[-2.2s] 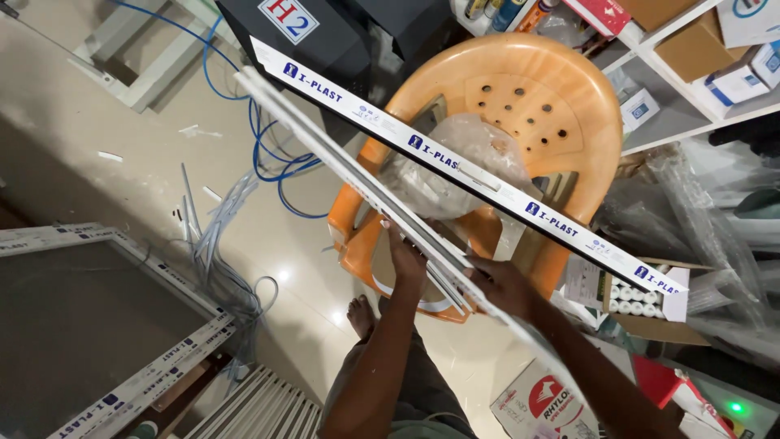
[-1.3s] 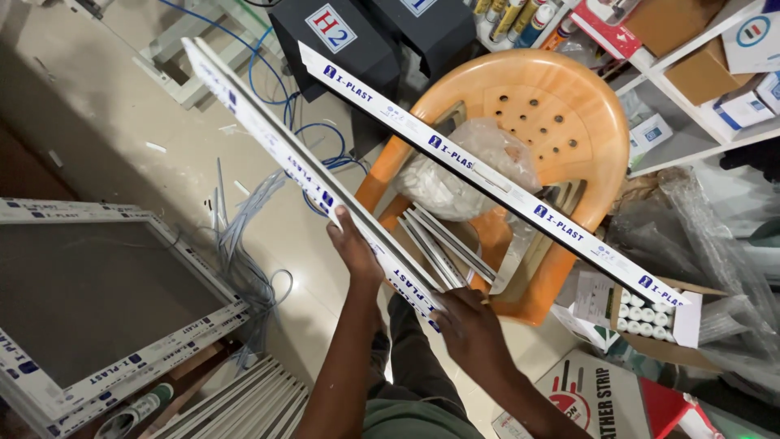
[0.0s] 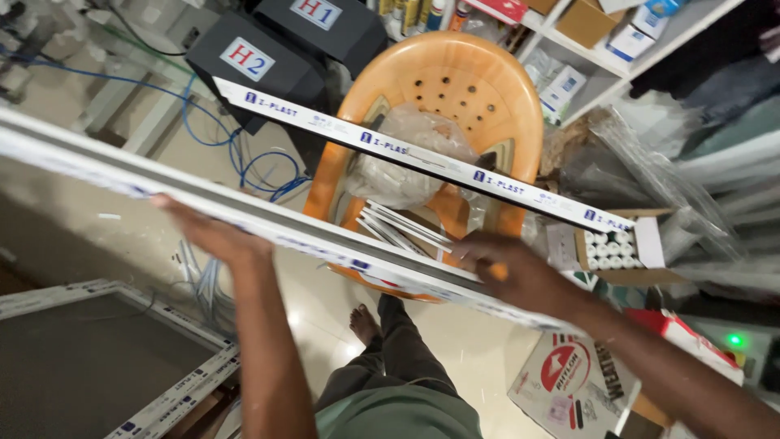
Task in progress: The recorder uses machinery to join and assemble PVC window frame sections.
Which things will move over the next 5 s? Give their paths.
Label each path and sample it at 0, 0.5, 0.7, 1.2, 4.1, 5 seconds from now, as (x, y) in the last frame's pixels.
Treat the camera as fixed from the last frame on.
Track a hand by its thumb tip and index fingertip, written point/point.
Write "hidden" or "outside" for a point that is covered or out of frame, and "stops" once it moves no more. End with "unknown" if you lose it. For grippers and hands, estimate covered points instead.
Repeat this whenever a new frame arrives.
white I-PLAST PVC profile: (232, 211) (254, 240) (252, 235) (249, 240) (388, 195) (407, 205)
grey weather strip: hidden hidden hidden (588, 271) (654, 176) (426, 276)
grey weather strip: hidden hidden hidden (586, 280) (655, 191) (429, 300)
left hand: (159, 212)/(168, 187) (78, 235)/(124, 215) (79, 242)/(125, 213) (69, 242)/(121, 219) (426, 212)/(421, 220) (409, 176)/(427, 178)
right hand: (476, 267)/(452, 249) (578, 287)/(570, 271) (577, 284)/(573, 262) (636, 283)/(626, 269) (741, 203)/(739, 190) unknown

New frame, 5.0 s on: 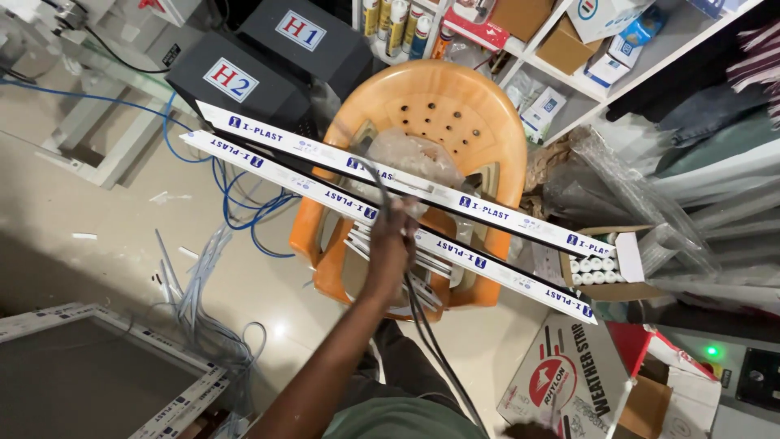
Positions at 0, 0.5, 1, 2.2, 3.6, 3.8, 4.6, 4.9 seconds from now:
white I-PLAST PVC profile with slot: (400, 182) (400, 182) (400, 182) (410, 190) (368, 256) (355, 247) (338, 268) (334, 264)
grey weather strip: (417, 305) (466, 264) (478, 289) (463, 285) (501, 287) (507, 301) (529, 351) (540, 377)
grey weather strip: (420, 329) (473, 251) (438, 246) (384, 276) (338, 316) hidden hidden hidden
left hand: (399, 204)/(416, 205) (455, 315)/(473, 334) (437, 281)/(455, 288) (400, 283)/(403, 298) (426, 326)/(422, 326) (395, 328)/(412, 337) (354, 329)/(401, 325) (354, 323)/(404, 317)

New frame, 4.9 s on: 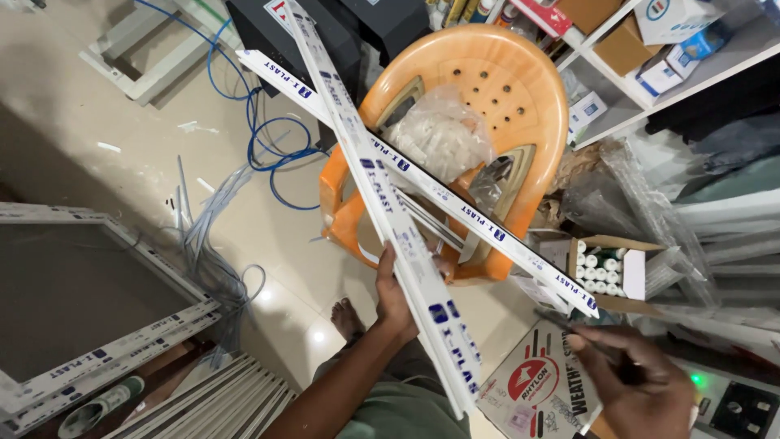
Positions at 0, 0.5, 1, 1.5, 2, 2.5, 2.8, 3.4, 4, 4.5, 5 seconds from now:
white I-PLAST PVC profile with slot: (375, 189) (398, 164) (403, 172) (406, 172) (407, 172) (407, 171) (408, 172) (408, 172) (410, 173) stops
grey weather strip: (558, 323) (479, 395) (489, 403) (497, 401) (506, 393) (507, 396) (508, 398) (498, 395) (492, 391) (490, 396) (495, 406)
left hand: (387, 244)/(433, 250) (401, 196)/(452, 194) (402, 201)/(452, 200) (407, 200)/(456, 199) (409, 201)/(457, 200) (407, 201)/(455, 201) (408, 201)/(457, 202) (409, 204)/(456, 205) (413, 206)/(458, 206) (413, 208)/(456, 211) (415, 210)/(451, 207)
right hand: (580, 347)/(583, 330) (566, 390)/(570, 385) (542, 403)/(550, 395) (544, 414)/(557, 407) (537, 416)/(553, 415) (540, 417)/(554, 421) (539, 421)/(555, 422) (532, 420)/(543, 426) (522, 411)/(529, 405) (519, 398)/(525, 389) (528, 390)/(541, 371)

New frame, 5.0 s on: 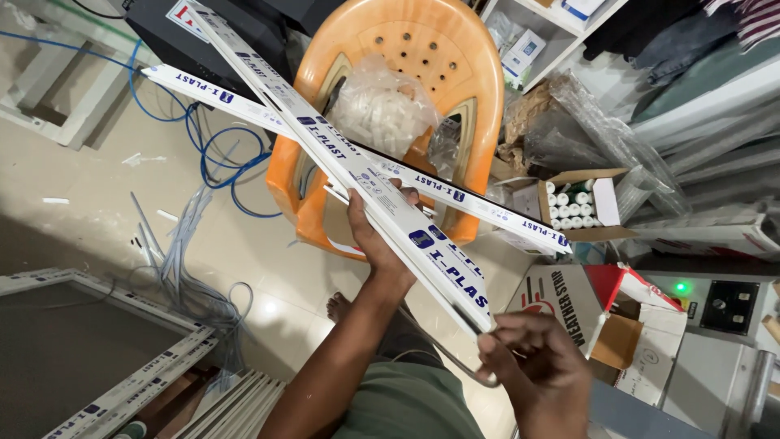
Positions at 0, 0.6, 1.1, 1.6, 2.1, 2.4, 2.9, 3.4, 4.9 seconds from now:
white I-PLAST PVC profile with slot: (345, 159) (342, 160) (329, 170) (297, 199) (295, 215) (288, 212) (269, 186) (278, 174) hidden
grey weather strip: (463, 367) (466, 372) (442, 346) (408, 371) (409, 384) (409, 375) (398, 327) (342, 255) (310, 188)
left hand: (347, 193)/(387, 181) (347, 196)/(386, 186) (404, 298)/(397, 285) (361, 280)/(361, 267) (331, 252)/(330, 246) (367, 297)/(370, 293) (294, 183)/(292, 187) (329, 238)/(334, 244) (327, 201)/(332, 207)
right hand: (492, 344)/(502, 323) (494, 293)/(482, 298) (411, 257)/(404, 240) (373, 277)/(376, 266) (369, 290)/(374, 280) (370, 290)/(372, 282) (364, 295)/(361, 282) (371, 289)/(367, 286) unknown

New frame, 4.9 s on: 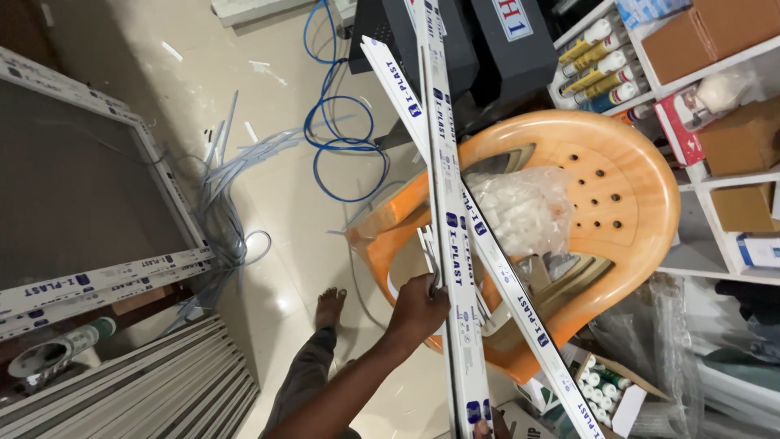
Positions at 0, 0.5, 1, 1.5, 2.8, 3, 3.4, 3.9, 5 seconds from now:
white I-PLAST PVC profile with slot: hidden hidden (455, 221) (455, 230) (440, 262) (442, 263) (449, 277) (468, 278) (517, 291)
grey weather strip: (436, 262) (434, 212) (438, 211) (437, 237) hidden hidden hidden hidden (506, 311)
grey weather strip: (360, 293) (367, 204) (377, 203) (375, 266) (470, 313) (487, 284) (524, 362) outside outside
left hand: (446, 289)/(443, 294) (438, 220)/(438, 221) (444, 216)/(440, 227) (444, 248)/(439, 257) (443, 353)/(456, 351) (445, 352)/(453, 352) (456, 374)/(465, 354) (449, 350)/(464, 329) (550, 370)/(503, 298)

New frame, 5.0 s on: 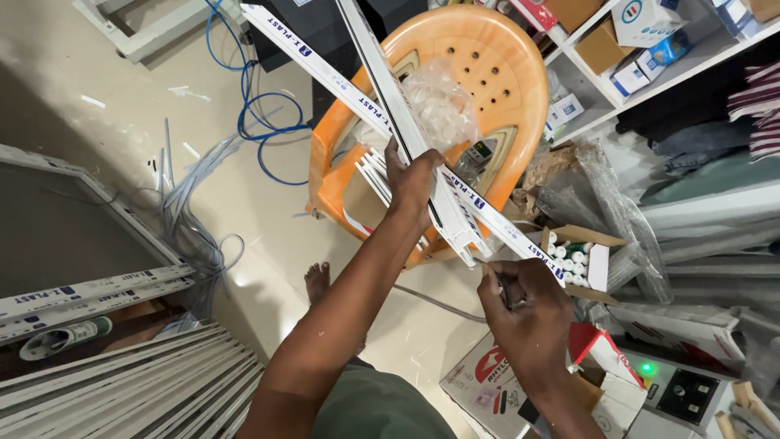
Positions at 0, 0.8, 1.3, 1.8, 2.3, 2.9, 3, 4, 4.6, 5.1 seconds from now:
white I-PLAST PVC profile with slot: (400, 116) (399, 117) (395, 121) (367, 115) (371, 123) (329, 117) (329, 116) (343, 124) (372, 161) (352, 177)
grey weather strip: (400, 137) (399, 138) (388, 135) (353, 126) (353, 134) hidden hidden hidden hidden hidden
grey weather strip: (445, 306) (443, 304) (434, 308) (397, 310) (404, 359) (389, 310) (389, 312) (392, 320) (388, 302) (418, 367)
left hand: (440, 159)/(400, 136) (441, 164)/(405, 143) (427, 168)/(407, 159) (375, 182)/(372, 176) (378, 211)/(372, 202) (347, 178)/(355, 188) (350, 175)/(348, 184) (354, 183)/(356, 191) (350, 106)/(354, 123) (342, 176)/(358, 176)
right hand: (487, 274)/(499, 273) (469, 274)/(476, 262) (462, 278)/(465, 274) (410, 284)/(401, 274) (415, 321)/(402, 306) (394, 284)/(388, 275) (389, 275)/(385, 270) (379, 217)/(372, 224) (427, 276)/(425, 267) (418, 274)/(417, 267)

